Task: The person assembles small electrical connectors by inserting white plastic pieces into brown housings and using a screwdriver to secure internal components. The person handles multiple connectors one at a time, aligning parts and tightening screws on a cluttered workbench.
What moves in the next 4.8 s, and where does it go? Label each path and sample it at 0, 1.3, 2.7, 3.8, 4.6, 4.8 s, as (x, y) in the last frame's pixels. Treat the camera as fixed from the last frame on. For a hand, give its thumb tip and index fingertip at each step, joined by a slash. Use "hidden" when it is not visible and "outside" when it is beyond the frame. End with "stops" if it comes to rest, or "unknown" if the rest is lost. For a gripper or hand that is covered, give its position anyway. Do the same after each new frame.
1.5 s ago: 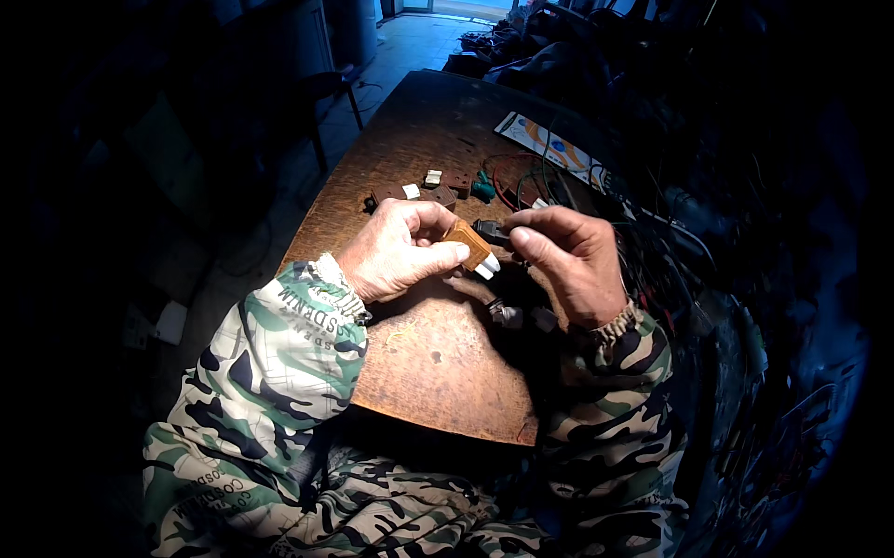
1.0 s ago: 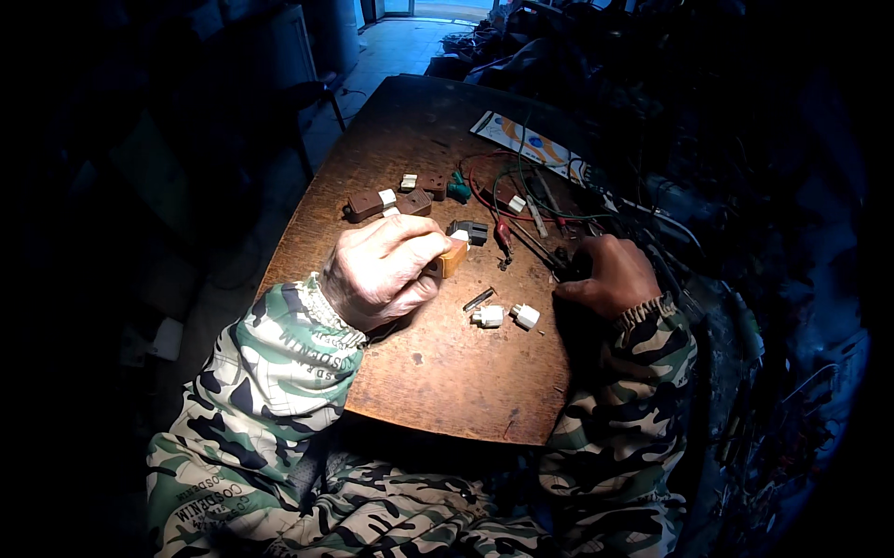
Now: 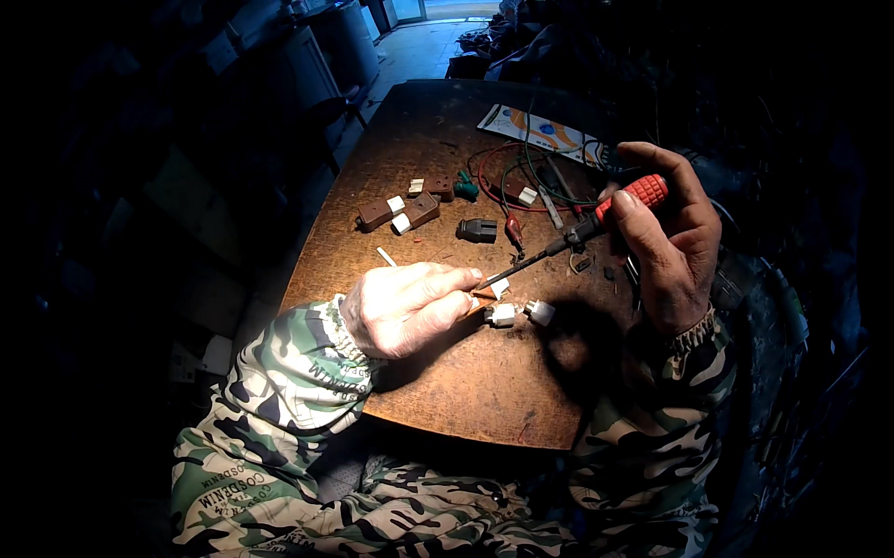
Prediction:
orange-brown connector with white tip: (487, 293) (500, 312) stops
red-handled screwdriver: (581, 233) (571, 253) (571, 244) (565, 252) stops
left hand: (461, 305)/(462, 293) (466, 326)/(475, 315) (474, 330)/(484, 313) stops
right hand: (622, 192)/(622, 144) (592, 216)/(609, 131) (610, 206)/(628, 121) (583, 231)/(617, 135) (591, 221)/(624, 134) (595, 222)/(615, 142)

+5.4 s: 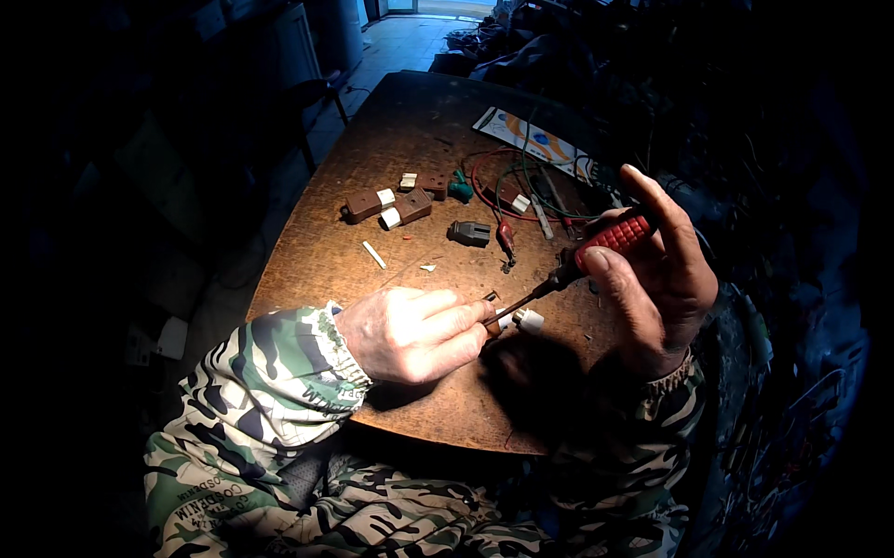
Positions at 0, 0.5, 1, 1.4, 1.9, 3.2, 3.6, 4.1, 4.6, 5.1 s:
orange-brown connector with white tip: (493, 324) (496, 324) (496, 325) (495, 327) (444, 245) (385, 234) (383, 212) (381, 207) (444, 281) (437, 280)
red-handled screwdriver: (571, 268) (573, 265) (571, 269) (572, 266) (659, 215) hidden hidden (595, 290) stops
white plastic connector insert: hidden hidden hidden hidden (492, 321) (492, 321) (500, 322) (495, 325) (493, 289) (485, 285)
white plastic connector insert: (529, 321) (529, 321) (529, 321) (529, 321) (529, 321) (529, 321) (526, 307) (509, 318) (518, 284) (509, 286)
left hand: (463, 336)/(469, 325) (465, 338)/(474, 323) (464, 338)/(472, 325) (461, 337)/(472, 324) (439, 261)/(438, 220) (411, 243)/(395, 225) (413, 206)/(395, 196) (421, 204)/(408, 203) (482, 302)/(487, 280) (470, 298)/(477, 280)
right hand: (595, 255)/(633, 161) (598, 253)/(642, 164) (610, 246)/(636, 168) (584, 260)/(635, 169) (661, 204)/(694, 193) (555, 311)/(572, 284) (525, 324)/(523, 292) (500, 339)/(502, 311) (498, 306)/(502, 266) (489, 306)/(492, 267)

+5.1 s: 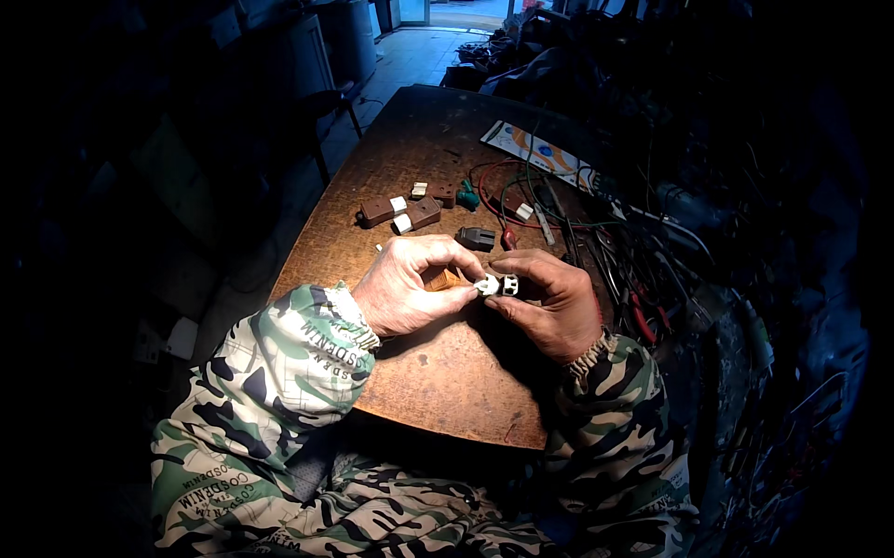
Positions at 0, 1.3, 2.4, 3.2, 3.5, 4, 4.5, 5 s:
orange-brown connector with white tip: (443, 279) (446, 267) (440, 276) (416, 278) (416, 288) (420, 300) (433, 309) (438, 312)
white plastic connector insert: (487, 285) (479, 277) (474, 272) (462, 248) (464, 263) (471, 280) (481, 290) (474, 295)
white plastic connector insert: (510, 285) (504, 277) (498, 273) (507, 261) (505, 272) (495, 282) (499, 285) (492, 291)
left hand: (473, 296)/(480, 279) (477, 286)/(479, 266) (467, 279)/(472, 256) (450, 230)/(462, 241) (458, 242)/(466, 259) (470, 256)/(477, 272) (482, 269)/(482, 280) (484, 254)/(486, 288)
right hand: (491, 304)/(494, 268) (499, 289)/(492, 250) (493, 282)/(495, 260) (513, 263)/(501, 246) (519, 252)/(499, 272) (506, 263)/(485, 280) (483, 291)/(481, 274) (475, 304)/(471, 285)

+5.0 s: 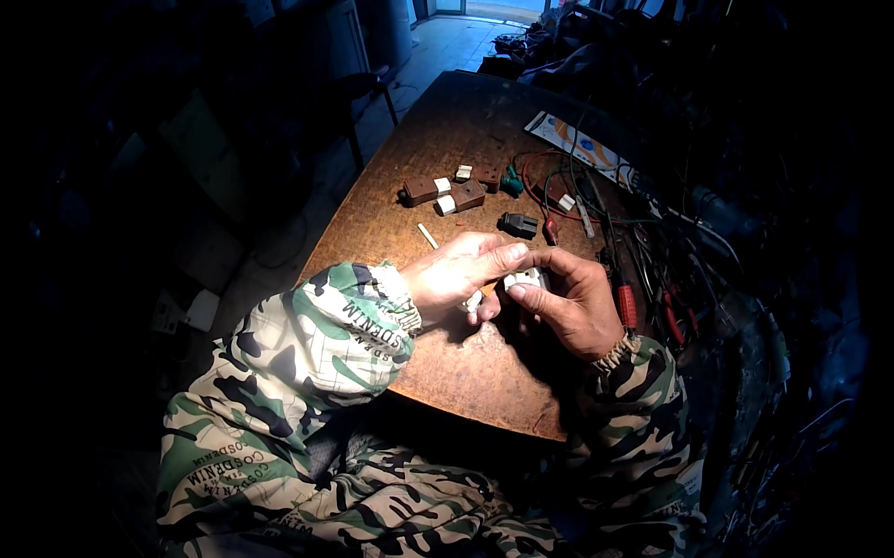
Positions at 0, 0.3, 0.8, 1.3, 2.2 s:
orange-brown connector with white tip: (478, 296) (469, 248) (502, 238) (511, 243) (508, 244)
left hand: (529, 241)/(526, 275) (477, 196)/(488, 215) (491, 202)/(514, 210) (504, 210)/(523, 222) (500, 216)/(518, 222)
right hand: (515, 290)/(511, 271) (528, 277)/(528, 266) (510, 295)/(507, 285) (523, 277)/(519, 258) (527, 273)/(525, 254)

